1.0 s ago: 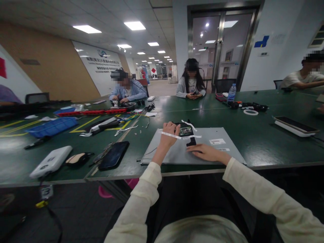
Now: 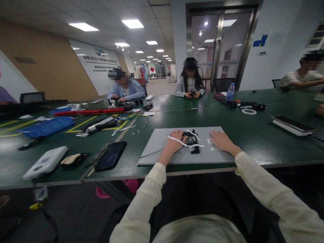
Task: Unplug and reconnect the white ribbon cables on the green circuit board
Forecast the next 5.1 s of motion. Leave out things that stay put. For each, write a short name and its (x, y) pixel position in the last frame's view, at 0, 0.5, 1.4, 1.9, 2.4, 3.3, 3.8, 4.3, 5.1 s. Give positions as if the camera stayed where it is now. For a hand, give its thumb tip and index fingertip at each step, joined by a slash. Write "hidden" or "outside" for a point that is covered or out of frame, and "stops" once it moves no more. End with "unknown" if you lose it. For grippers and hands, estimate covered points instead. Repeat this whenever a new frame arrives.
white tape strip: (177, 140) (167, 144) (170, 143) (170, 144) (181, 136) stops
left hand: (186, 137)/(183, 134) (180, 144)/(178, 133) (182, 146)/(180, 136) (182, 147)/(180, 135) (188, 135)/(190, 133) stops

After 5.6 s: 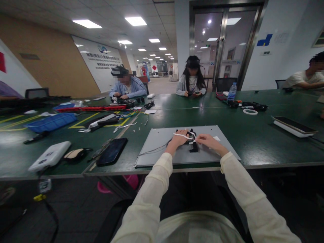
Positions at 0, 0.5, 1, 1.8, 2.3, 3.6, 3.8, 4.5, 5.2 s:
white tape strip: (182, 136) (186, 135) (181, 140) (186, 148) (185, 145) (182, 148) (182, 148) (185, 145) (193, 129)
left hand: (187, 135)/(189, 131) (191, 127)/(195, 135) (194, 142)/(192, 145) (192, 144)/(191, 147) (191, 145)/(190, 147) (186, 145)/(186, 146) (186, 145)/(186, 145) (186, 146)/(186, 145) (169, 148)/(165, 140)
right hand: (196, 140)/(198, 144) (198, 138)/(199, 141) (196, 140)/(200, 145) (197, 141)/(200, 144) (198, 144)/(202, 144) (196, 143)/(195, 143) (193, 149)/(191, 145) (197, 148)/(195, 147) (199, 135)/(197, 133)

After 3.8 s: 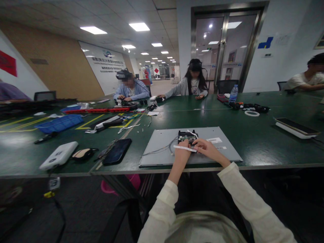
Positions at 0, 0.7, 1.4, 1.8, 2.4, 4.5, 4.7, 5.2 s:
white tape strip: (185, 148) (187, 145) (195, 130) (172, 133) (167, 143) (168, 150) (170, 145) (172, 141)
left hand: (188, 145)/(189, 146) (188, 146)/(189, 145) (172, 148)/(168, 140) (165, 148)/(167, 145) (163, 149)/(168, 147) unknown
right hand: (195, 149)/(193, 145) (199, 147)/(197, 147) (201, 135)/(199, 133) (178, 136)/(176, 135) (172, 150)/(168, 145) (176, 152)/(177, 135) (179, 151)/(181, 137) (179, 148)/(178, 150)

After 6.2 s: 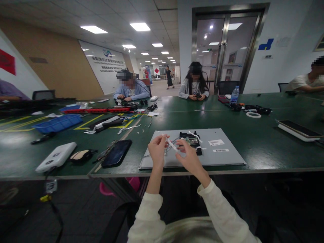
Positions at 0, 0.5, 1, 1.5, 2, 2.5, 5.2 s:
left hand: (166, 135)/(167, 136) (166, 136)/(169, 136) (168, 142)/(168, 137) stops
right hand: (178, 154)/(177, 142) (175, 144)/(171, 141) unknown

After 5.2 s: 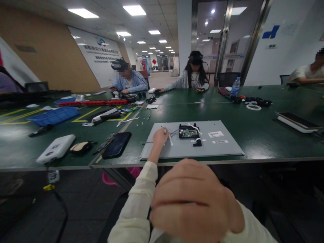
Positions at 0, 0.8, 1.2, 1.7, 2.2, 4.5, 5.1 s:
grey flat display panel: (189, 138) (189, 138) (189, 138) (203, 131) (224, 127) (250, 128) (250, 128)
green circuit board in black frame with cables: (189, 132) (189, 132) (189, 132) (200, 124) (219, 121) hidden (244, 119)
white tape strip: (170, 139) (170, 139) (230, 115) stops
left hand: (168, 132)/(166, 129) (168, 131)/(165, 129) (166, 134)/(164, 128) (169, 142)/(168, 135) stops
right hand: (165, 223)/(147, 225) (190, 158)/(188, 141) (189, 156)/(188, 143) (193, 139)/(196, 132) (206, 128)/(212, 125) unknown

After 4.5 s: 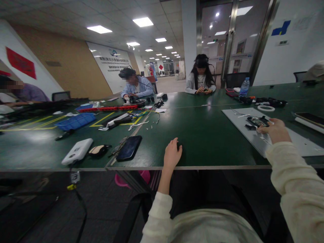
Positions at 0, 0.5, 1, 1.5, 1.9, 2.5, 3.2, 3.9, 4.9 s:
grey flat display panel: (266, 130) (266, 130) (266, 130) (266, 130) (266, 130) (266, 130) (266, 130) (265, 129) (258, 129)
green circuit board in black frame with cables: hidden (257, 120) (255, 120) (252, 107) (249, 98) (199, 130) (198, 132) (199, 131) hidden
white tape strip: (240, 116) (240, 116) (240, 116) (224, 123) (210, 128) (183, 139) (181, 139) (181, 139) hidden

